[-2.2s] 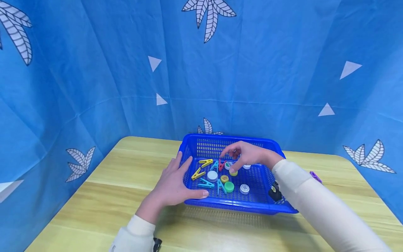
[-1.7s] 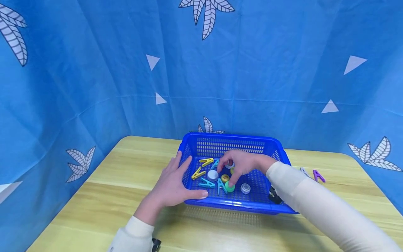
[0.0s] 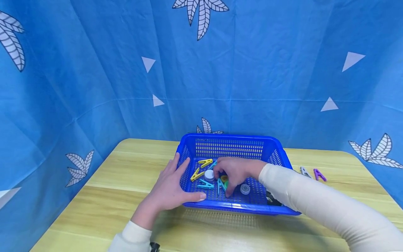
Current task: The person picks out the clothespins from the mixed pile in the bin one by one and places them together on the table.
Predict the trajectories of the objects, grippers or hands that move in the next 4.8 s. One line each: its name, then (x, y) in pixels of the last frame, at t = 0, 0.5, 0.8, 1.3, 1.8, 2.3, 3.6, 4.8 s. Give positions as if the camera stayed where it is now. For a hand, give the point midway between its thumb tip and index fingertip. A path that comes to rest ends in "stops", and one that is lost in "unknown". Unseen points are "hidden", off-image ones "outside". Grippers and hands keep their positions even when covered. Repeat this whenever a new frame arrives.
light blue clothespin: (221, 185) (220, 178) (222, 174) (232, 166) (237, 161) (256, 152) (307, 158) (329, 173)
right hand: (223, 188) (223, 181) (223, 177) (232, 167) (238, 162) (256, 154) (306, 160) (327, 174)

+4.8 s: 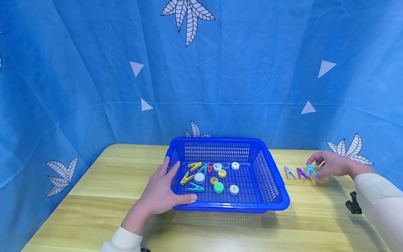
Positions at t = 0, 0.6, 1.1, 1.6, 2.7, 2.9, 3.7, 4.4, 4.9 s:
right hand: (309, 172) (313, 175) (310, 173) (314, 174) (309, 157) (304, 148) (278, 127) (251, 125) (235, 130)

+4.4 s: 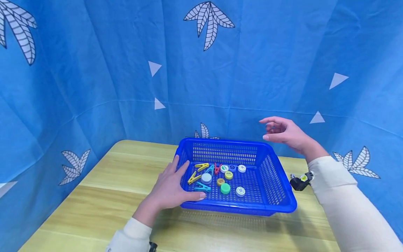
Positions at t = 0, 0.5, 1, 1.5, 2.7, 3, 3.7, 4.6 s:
right hand: (262, 130) (246, 134) (231, 141) (225, 142) (218, 164) (218, 166) (217, 169) (216, 171)

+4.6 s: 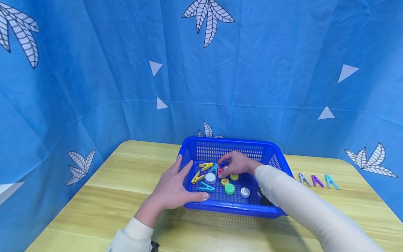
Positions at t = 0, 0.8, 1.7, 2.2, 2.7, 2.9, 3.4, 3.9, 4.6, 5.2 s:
red clothespin: (221, 169) (223, 169) (234, 157) (238, 153) (246, 148) (248, 146) (261, 146) (276, 152) (292, 162) (305, 176)
right hand: (220, 170) (222, 169) (232, 158) (237, 154) (244, 149) (247, 147) (258, 148) (274, 152) (290, 163) (302, 176)

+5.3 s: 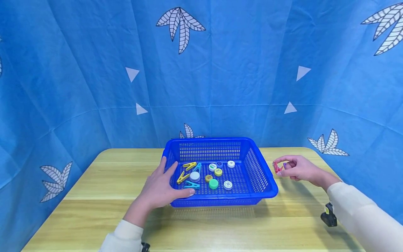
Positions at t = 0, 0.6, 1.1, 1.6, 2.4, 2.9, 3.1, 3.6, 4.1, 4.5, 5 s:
red clothespin: (278, 169) (281, 181) (283, 185) (287, 185) (286, 186) (286, 182) (287, 183) stops
right hand: (276, 168) (279, 179) (281, 184) (282, 185) (287, 184) (289, 186) (290, 188) (290, 192) (290, 190) stops

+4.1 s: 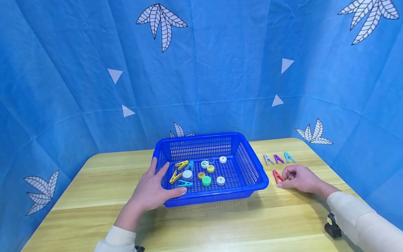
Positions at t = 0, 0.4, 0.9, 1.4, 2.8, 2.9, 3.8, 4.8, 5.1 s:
right hand: (281, 182) (280, 180) (281, 179) (280, 164) (244, 138) (242, 137) (227, 131) (214, 132) (211, 131)

